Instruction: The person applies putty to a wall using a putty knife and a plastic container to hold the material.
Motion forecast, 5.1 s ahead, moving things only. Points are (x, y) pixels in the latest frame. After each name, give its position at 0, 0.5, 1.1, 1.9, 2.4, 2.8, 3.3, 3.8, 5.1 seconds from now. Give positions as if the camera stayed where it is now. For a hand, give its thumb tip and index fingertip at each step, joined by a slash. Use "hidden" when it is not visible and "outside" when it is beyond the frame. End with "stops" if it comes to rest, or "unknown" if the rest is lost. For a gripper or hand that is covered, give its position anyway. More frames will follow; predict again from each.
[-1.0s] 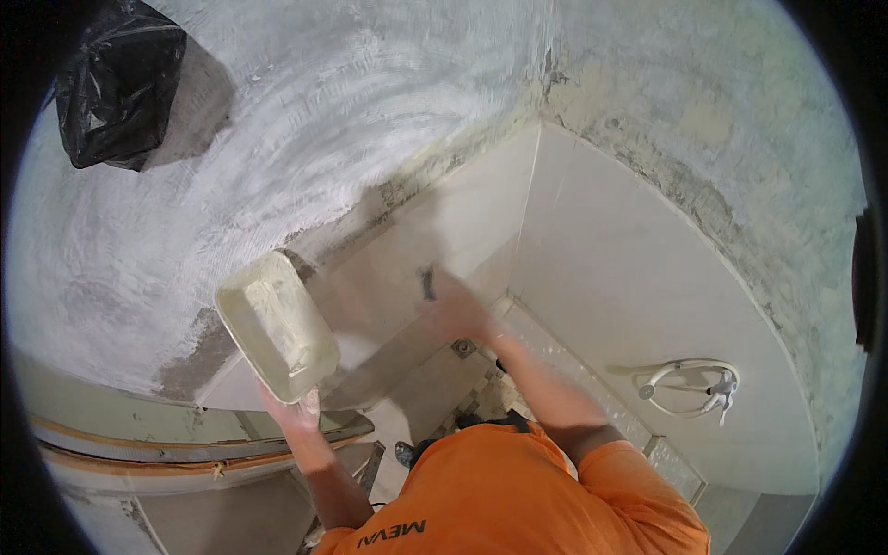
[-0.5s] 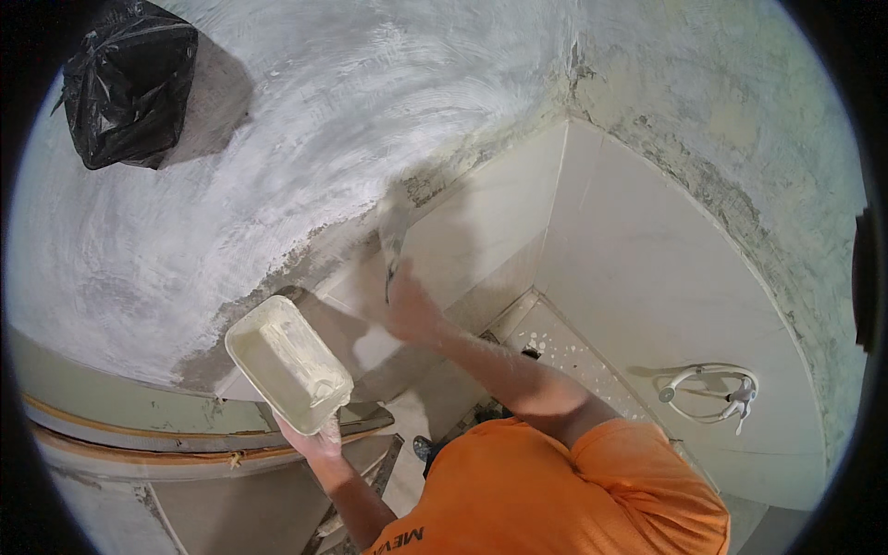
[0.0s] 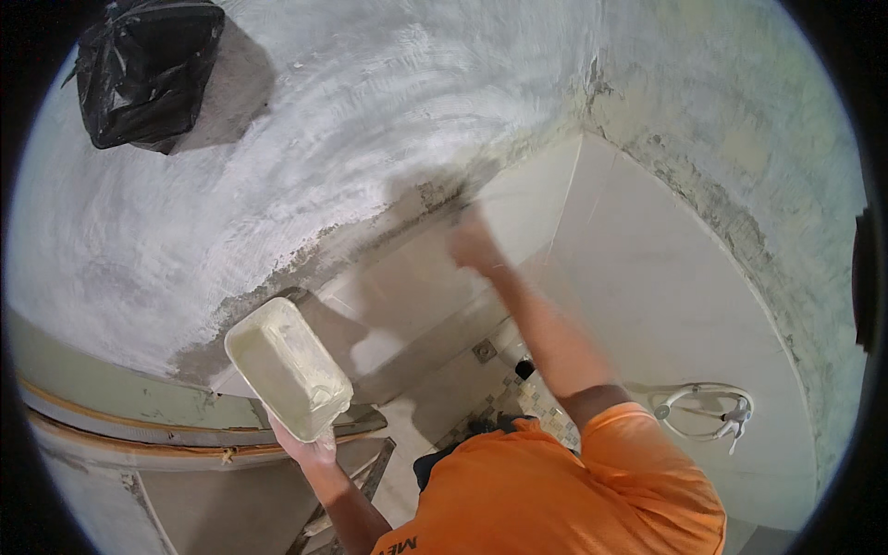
white plastic putty container: (287, 368) (287, 377) (285, 373) (279, 391) (267, 396) (279, 408) (283, 406) (275, 429) (244, 465)
putty knife: (463, 197) (515, 184) (458, 244) (457, 240) (374, 311) (505, 186) (381, 297) (398, 252) (304, 473)
left hand: (297, 400)/(277, 379) (277, 414)/(275, 392) (285, 412)/(277, 389) (274, 426)/(269, 406) (274, 432)/(263, 413) (273, 443)/(272, 420) (297, 442)/(276, 423) (290, 459)/(271, 441) (247, 507)/(247, 470)
right hand: (441, 242)/(461, 226) (499, 225)/(511, 218) (462, 289)/(470, 266) (456, 282)/(469, 257) (391, 361)/(403, 320) (491, 218)/(496, 215) (389, 345)/(389, 313) (379, 306)/(402, 277) (334, 484)/(342, 480)

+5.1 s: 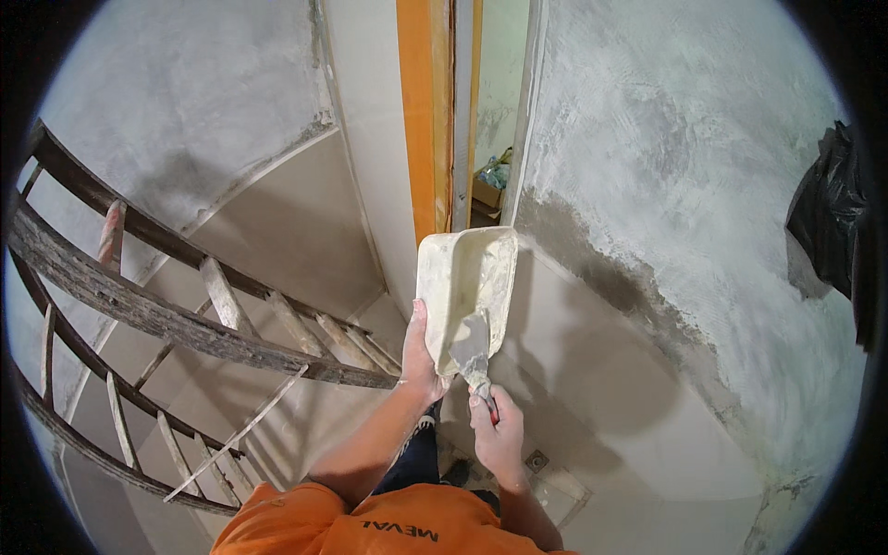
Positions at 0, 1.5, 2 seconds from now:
white plastic putty container: (466, 294) (533, 267) (518, 273)
putty knife: (475, 364) (571, 341) (528, 362)
left hand: (414, 302)/(454, 294) (485, 247)/(517, 254) (470, 259)/(503, 261)
right hand: (474, 401)/(477, 405) (568, 369)/(582, 361) (537, 411)/(551, 385)

